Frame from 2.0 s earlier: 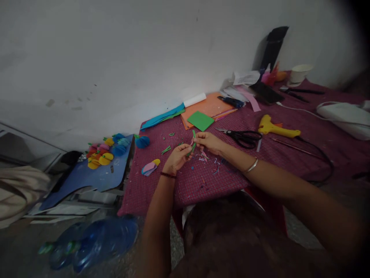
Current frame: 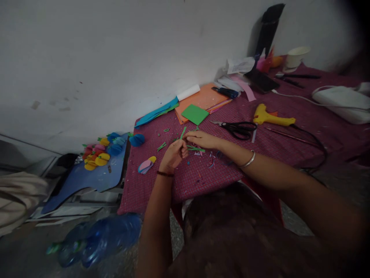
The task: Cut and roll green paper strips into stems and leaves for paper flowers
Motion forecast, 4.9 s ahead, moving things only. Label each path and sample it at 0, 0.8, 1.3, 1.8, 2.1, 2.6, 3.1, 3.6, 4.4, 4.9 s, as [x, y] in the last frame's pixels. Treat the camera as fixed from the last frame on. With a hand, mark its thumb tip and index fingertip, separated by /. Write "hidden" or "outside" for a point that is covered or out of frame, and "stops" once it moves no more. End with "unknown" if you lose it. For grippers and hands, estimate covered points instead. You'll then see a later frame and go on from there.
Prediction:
bunch of green paper strips: [183, 134] [190, 139] [215, 127] [193, 128] [203, 143] [196, 141] [196, 144] [208, 129] [186, 154] [187, 146]
left hand: [183, 140]/[184, 148] [196, 148]/[189, 156] [174, 138]/[172, 136] [183, 139]/[184, 138] [182, 139]/[185, 139] [196, 145]/[196, 137] [196, 145]/[198, 141] [185, 140]/[189, 146] [191, 147]/[189, 141] [188, 140]/[192, 147]
right hand: [187, 140]/[186, 143] [189, 128]/[189, 132] [210, 106]/[208, 106] [191, 128]/[190, 131] [190, 129]/[191, 133] [189, 130]/[186, 132] [189, 131]/[189, 133] [204, 112]/[204, 114] [182, 142]/[179, 141] [188, 130]/[186, 131]

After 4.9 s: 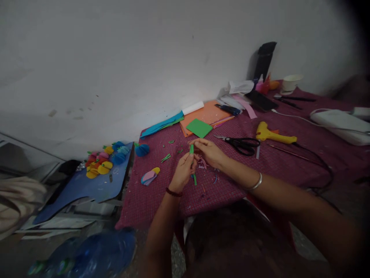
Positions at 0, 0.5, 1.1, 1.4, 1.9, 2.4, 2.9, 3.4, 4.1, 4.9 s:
bunch of green paper strips: [193, 158] [192, 159] [193, 164] [200, 149] [209, 142] [198, 142] [194, 145] [198, 159] [203, 138] [201, 143]
left hand: [194, 153]/[197, 160] [193, 153]/[194, 163] [194, 152]/[195, 161] [199, 156]/[201, 164] [203, 161]/[201, 170] [200, 137]/[201, 139] [199, 148]/[202, 154] [200, 150]/[202, 159] [200, 151]/[203, 158] [199, 154]/[201, 162]
right hand: [194, 143]/[192, 144] [191, 150]/[194, 151] [190, 150]/[190, 150] [199, 136]/[200, 138] [215, 122]/[215, 124] [194, 131]/[198, 136] [190, 135]/[192, 138] [192, 136]/[194, 140] [206, 122]/[208, 126] [200, 132]/[205, 136]

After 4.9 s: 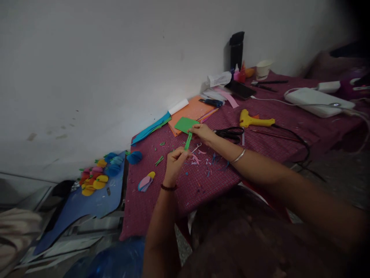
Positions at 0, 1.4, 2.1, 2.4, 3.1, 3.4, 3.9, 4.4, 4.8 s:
bunch of green paper strips: [188, 141] [239, 147] [191, 185] [188, 188] [186, 184] [185, 183] [182, 187] [183, 185] [181, 178]
left hand: [187, 152]/[190, 159] [198, 132]/[190, 157] [180, 178]/[180, 197] [179, 182]/[178, 198] [181, 183]/[181, 198] [179, 183]/[183, 196] [168, 186]/[172, 201] [168, 181]/[173, 194] [165, 177]/[168, 192]
right hand: [187, 131]/[192, 133] [245, 160]/[219, 143] [198, 192]/[205, 194] [193, 196]/[202, 196] [189, 189]/[197, 193] [189, 190]/[197, 195] [189, 192]/[199, 198] [192, 191]/[201, 195] [188, 180]/[193, 188]

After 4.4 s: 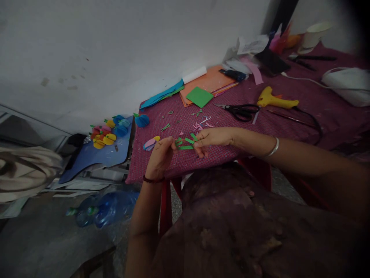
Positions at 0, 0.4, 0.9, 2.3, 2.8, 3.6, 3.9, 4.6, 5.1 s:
bunch of green paper strips: [187, 144] [185, 137] [189, 144] [194, 140] [187, 122] [189, 121] [189, 126] [185, 115] [186, 113]
left hand: [173, 137]/[175, 150] [170, 135]/[171, 148] [183, 140]/[186, 152] [196, 153]/[196, 154] [191, 133]/[189, 138] [197, 126]/[192, 130] [196, 125]/[192, 129] [190, 121]/[191, 123] [191, 120]/[191, 125]
right hand: [194, 149]/[200, 156] [193, 139]/[195, 148] [191, 134]/[197, 143] [187, 145]/[188, 139] [183, 121]/[181, 119] [192, 120]/[184, 121] [192, 124]/[184, 125] [197, 103]/[198, 102] [185, 124]/[182, 120]

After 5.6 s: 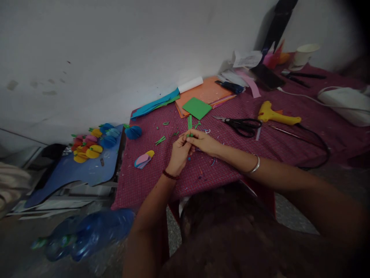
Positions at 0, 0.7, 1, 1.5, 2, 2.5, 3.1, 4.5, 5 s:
bunch of green paper strips: [190, 127] [187, 129] [182, 133] [182, 141] [177, 138] [182, 133] [182, 130] [181, 135] [182, 134]
left hand: [193, 137]/[192, 142] [177, 131]/[186, 135] [186, 135]/[192, 136] [185, 146]/[188, 139] [186, 143]/[186, 139] [186, 140]/[189, 137] [186, 136]/[188, 139] stops
right hand: [186, 140]/[185, 140] [187, 139]/[188, 145] [185, 146]/[188, 152] [187, 150]/[189, 157] [188, 149]/[190, 156] [188, 146]/[189, 152] [189, 142]/[190, 147] [189, 140]/[191, 141] [190, 139]/[192, 140]

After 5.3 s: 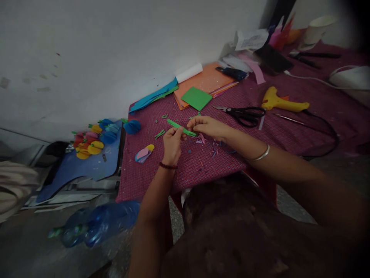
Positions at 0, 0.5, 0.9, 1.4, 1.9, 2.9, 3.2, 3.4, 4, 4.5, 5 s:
left hand: [183, 127]/[182, 133] [179, 127]/[178, 133] [184, 128]/[183, 135] [188, 129]/[186, 135] [189, 129]/[188, 136] [188, 127]/[185, 135] [189, 128]/[186, 136] [190, 129]/[187, 137] [187, 127]/[182, 137] [180, 128]/[180, 120] [184, 132]/[189, 127]
right hand: [192, 130]/[189, 129] [192, 132]/[192, 132] [190, 129]/[191, 131] [189, 131]/[189, 125] [190, 131]/[189, 126] [189, 133]/[187, 125] [190, 134]/[188, 127] [190, 134]/[189, 127] [188, 134]/[192, 135] stops

